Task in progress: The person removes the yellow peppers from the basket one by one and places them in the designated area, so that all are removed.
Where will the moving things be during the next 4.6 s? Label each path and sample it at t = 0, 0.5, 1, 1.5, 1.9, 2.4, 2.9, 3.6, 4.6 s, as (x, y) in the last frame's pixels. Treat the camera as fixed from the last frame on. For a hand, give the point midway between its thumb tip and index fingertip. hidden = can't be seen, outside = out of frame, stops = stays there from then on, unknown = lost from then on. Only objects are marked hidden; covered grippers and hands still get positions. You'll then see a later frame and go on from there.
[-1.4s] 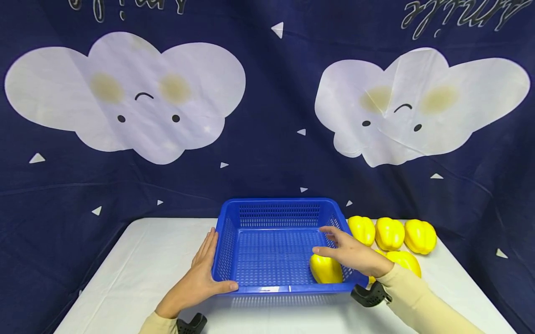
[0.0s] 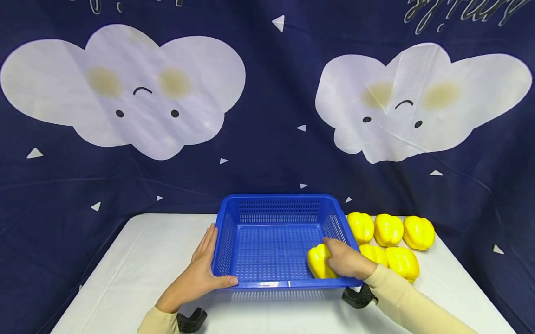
yellow bell pepper: (322, 262) (320, 261) (319, 254) (325, 249) (333, 245) (352, 240) (376, 241) (404, 250) (429, 255)
right hand: (327, 250) (321, 251) (322, 243) (329, 237) (339, 233) (360, 228) (384, 231) (415, 241) (441, 245)

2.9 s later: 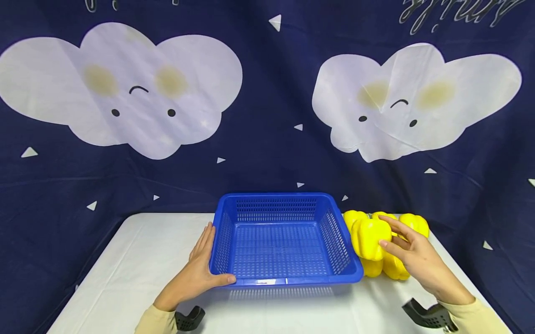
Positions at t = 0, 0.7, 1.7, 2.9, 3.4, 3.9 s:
yellow bell pepper: (371, 238) (398, 247) (423, 252) (430, 255) (428, 259) hidden
right hand: (379, 229) (409, 238) (434, 242) (441, 244) (439, 249) unknown

